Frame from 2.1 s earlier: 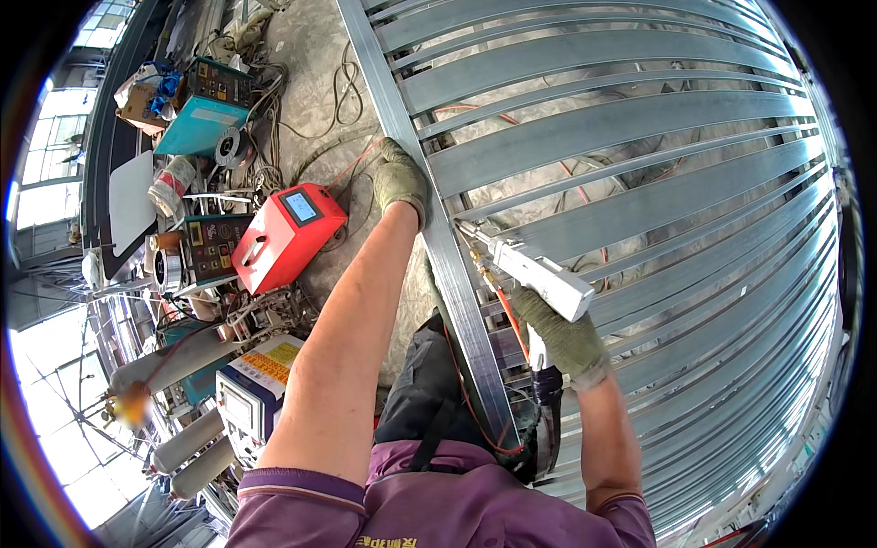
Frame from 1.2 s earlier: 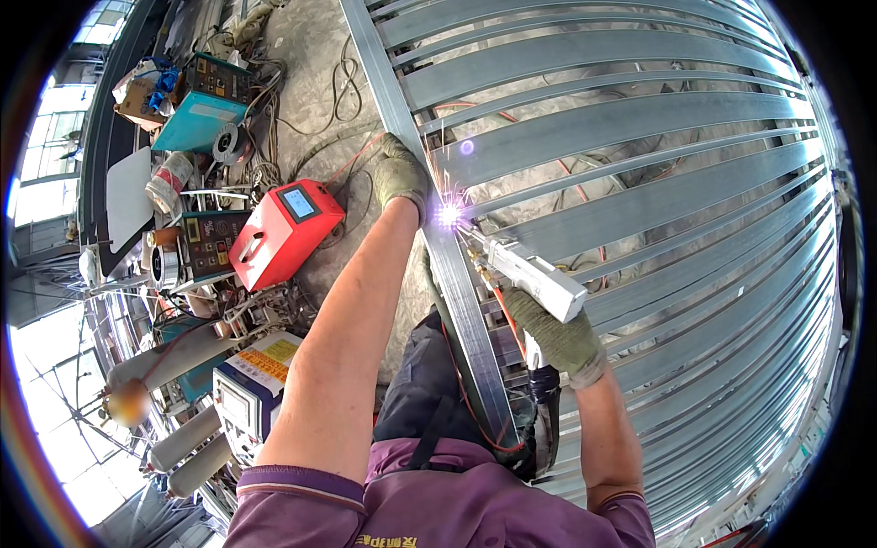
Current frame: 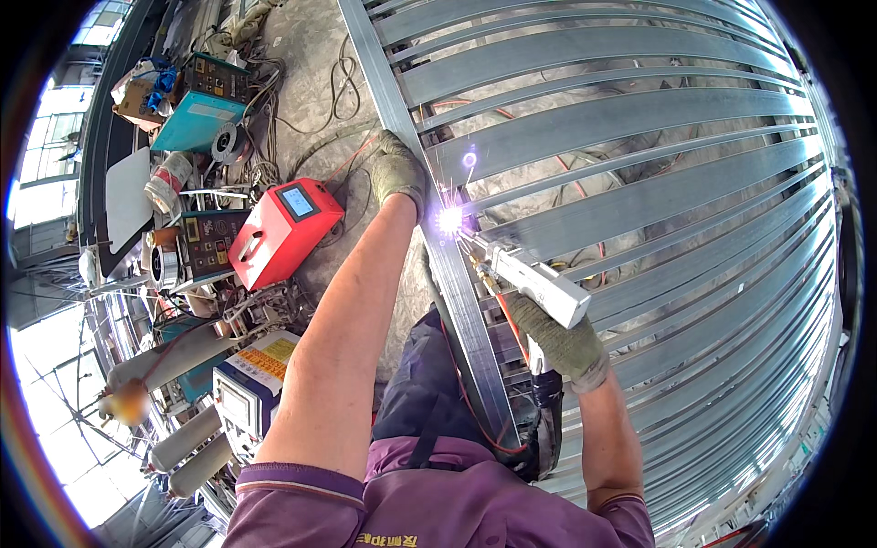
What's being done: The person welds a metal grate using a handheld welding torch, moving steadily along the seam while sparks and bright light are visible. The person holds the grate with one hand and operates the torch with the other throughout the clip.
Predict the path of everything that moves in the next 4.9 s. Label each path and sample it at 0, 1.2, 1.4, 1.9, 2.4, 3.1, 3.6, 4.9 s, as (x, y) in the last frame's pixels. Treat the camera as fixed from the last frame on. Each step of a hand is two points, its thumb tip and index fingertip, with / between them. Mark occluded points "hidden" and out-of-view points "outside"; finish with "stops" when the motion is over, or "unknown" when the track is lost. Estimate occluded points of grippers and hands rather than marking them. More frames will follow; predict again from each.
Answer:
white handheld welding torch: (540, 285) (539, 297) (543, 298) (545, 299) (542, 300) (544, 305) (545, 310) (548, 314)
left hand: (382, 132)/(393, 150) (379, 135)/(383, 152) (386, 127)/(393, 146) (406, 138)/(398, 141) (388, 133)/(391, 151) (388, 129)/(393, 147) (383, 129)/(391, 143) (395, 130)/(393, 138)
right hand: (516, 305)/(511, 281) (514, 325)/(509, 298) (518, 326)/(516, 295) (521, 329)/(519, 298) (519, 329)/(516, 301) (521, 333)/(517, 309) stops

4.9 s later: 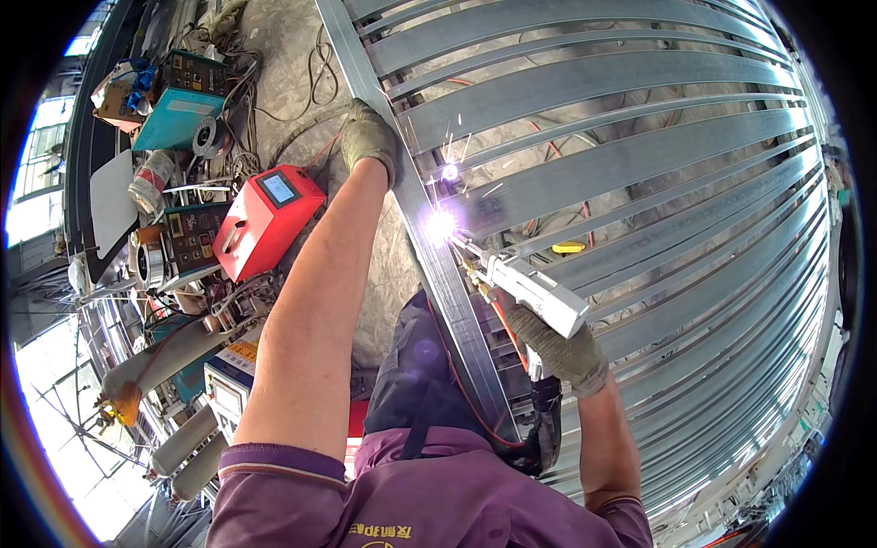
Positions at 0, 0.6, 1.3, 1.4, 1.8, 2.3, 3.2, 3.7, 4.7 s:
white handheld welding torch: (537, 293) (539, 298) (542, 301) (541, 299) (541, 303) (541, 304) stops
left hand: (365, 105)/(364, 115) (360, 104)/(365, 118) (358, 101)/(367, 122) (362, 102)/(365, 119) (357, 103)/(365, 121) (358, 102)/(363, 123) (371, 108)/(365, 116) (359, 96)/(363, 112) (388, 176)/(408, 175)
right hand: (513, 317)/(505, 288) (515, 325)/(512, 293) (517, 329)/(513, 301) (515, 328)/(511, 300) (516, 332)/(512, 301) (516, 333)/(513, 300) (517, 332)/(516, 302) stops

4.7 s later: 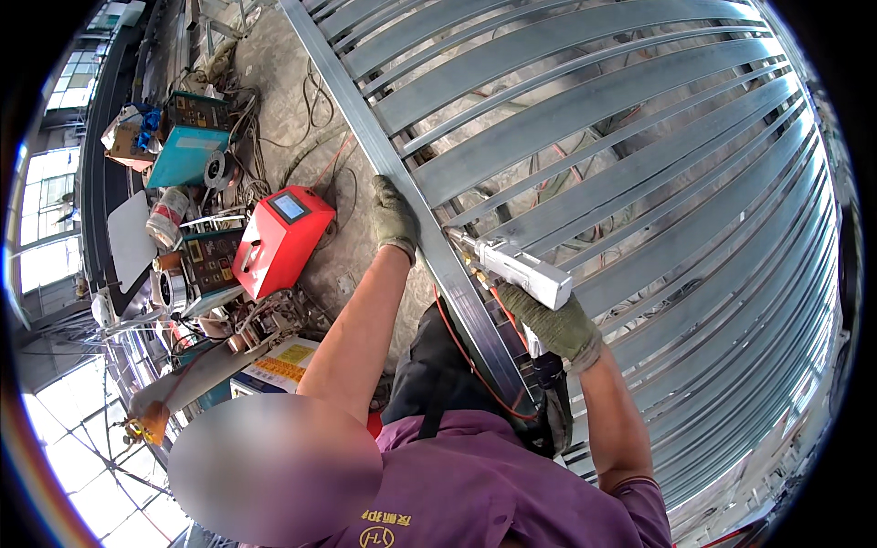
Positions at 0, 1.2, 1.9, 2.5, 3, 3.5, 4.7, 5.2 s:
white handheld welding torch: (525, 271) (522, 275) (521, 277) (521, 277) (546, 279) (540, 300) (527, 291) (527, 293)
left hand: (375, 178)/(395, 178) (372, 176)/(390, 177) (373, 172)/(386, 172) (368, 170)/(388, 171) (390, 172)/(384, 177) (397, 214)/(360, 161) (400, 228)/(358, 157) (401, 228)/(359, 156)
right hand: (504, 299)/(501, 272) (502, 308)/(499, 277) (500, 305)/(496, 275) (499, 308)/(499, 276) (522, 304)/(521, 284) (517, 327)/(519, 296) (505, 319)/(502, 297) (505, 324)/(501, 298)

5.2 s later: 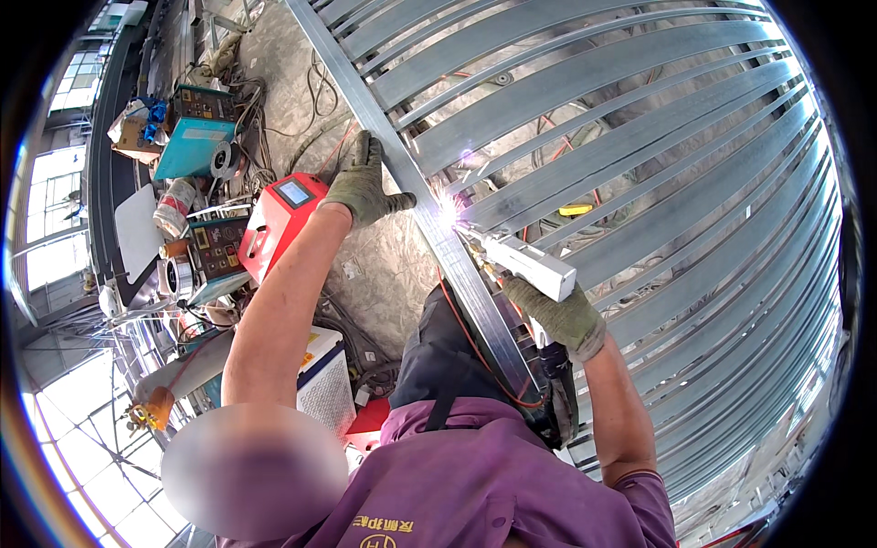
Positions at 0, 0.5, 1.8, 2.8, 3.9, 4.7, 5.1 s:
white handheld welding torch: (529, 264) (529, 267) (532, 273) (534, 280) (536, 285) (536, 290) (537, 293)
right hand: (507, 294)/(504, 270) (509, 296)/(504, 271) (511, 302)/(509, 272) (511, 308)/(510, 278) (515, 314)/(513, 285) stops

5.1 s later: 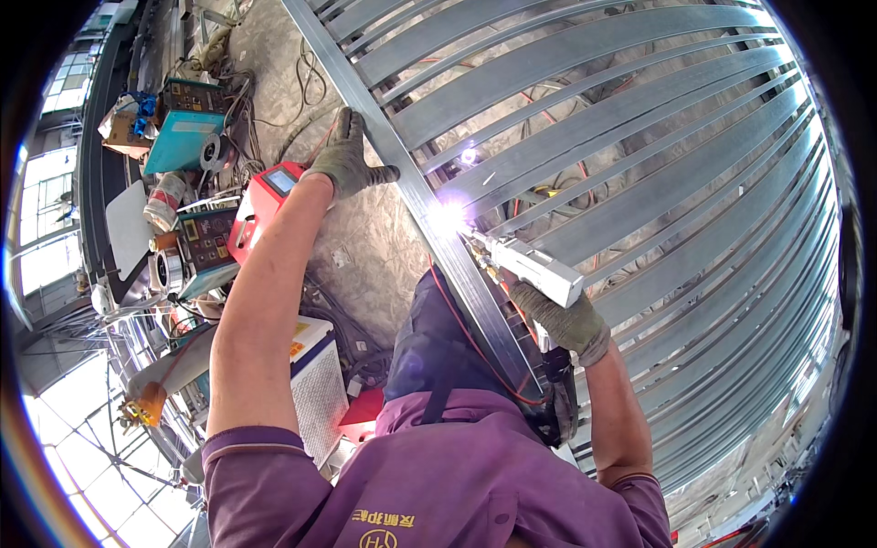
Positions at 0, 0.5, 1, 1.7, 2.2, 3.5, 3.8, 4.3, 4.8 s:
white handheld welding torch: (536, 270) (537, 273) (539, 277) (540, 281) (541, 291) (657, 453) (676, 462) (718, 473) (757, 473)
torch cable bundle with green sleeve and orange hose: (526, 406) (527, 408) (527, 409) (528, 411) (524, 413) (447, 399) (456, 419) (542, 469) (576, 488)
right hand: (516, 298)/(515, 265) (517, 300)/(514, 274) (520, 304)/(517, 275) (521, 308)/(520, 277) (518, 318)/(519, 288) (643, 458)/(623, 419) (666, 467)/(643, 431) (712, 484)/(701, 463) (751, 483)/(749, 463)

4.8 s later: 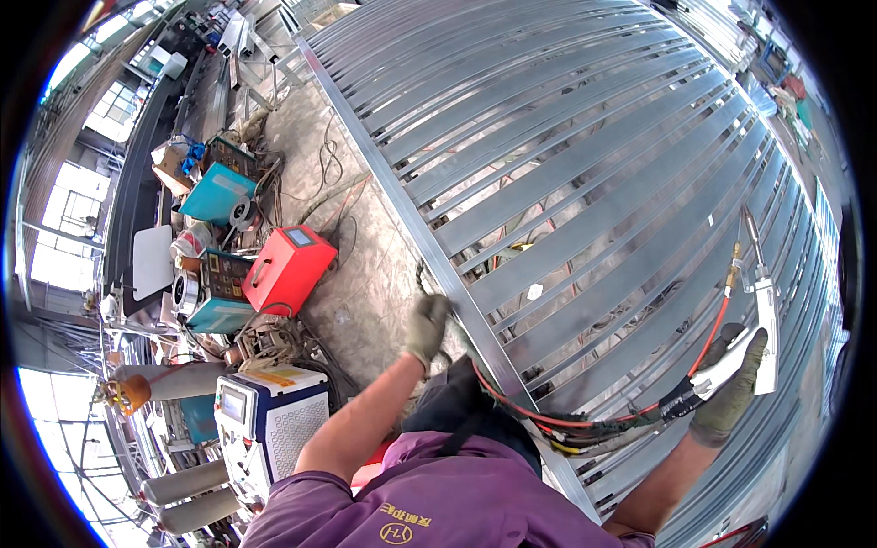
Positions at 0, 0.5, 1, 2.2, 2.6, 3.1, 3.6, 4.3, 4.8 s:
white handheld welding torch: (763, 322) (573, 198) (493, 216) (481, 222) (483, 223) (480, 224) (483, 226) (498, 236) (495, 245)
torch cable bundle with green sleeve and orange hose: (541, 426) (497, 395) (503, 383) (505, 385) (505, 385) (504, 385) (506, 385) (510, 388) (516, 388)
left hand: (445, 300)/(443, 298) (410, 254)/(422, 264) (414, 254)/(423, 272) (415, 258)/(422, 270) (421, 259)/(424, 272) (411, 258)/(420, 270) (411, 255)/(421, 270) (410, 258)/(421, 270) (409, 261)/(423, 273)
right hand: (761, 332)/(746, 325) (568, 206)/(564, 221) (483, 226)/(480, 229) (468, 234)/(466, 241) (470, 233)/(467, 240) (468, 234)/(467, 246) (471, 237)/(469, 244) (487, 251)/(482, 245) (482, 262)/(477, 253)

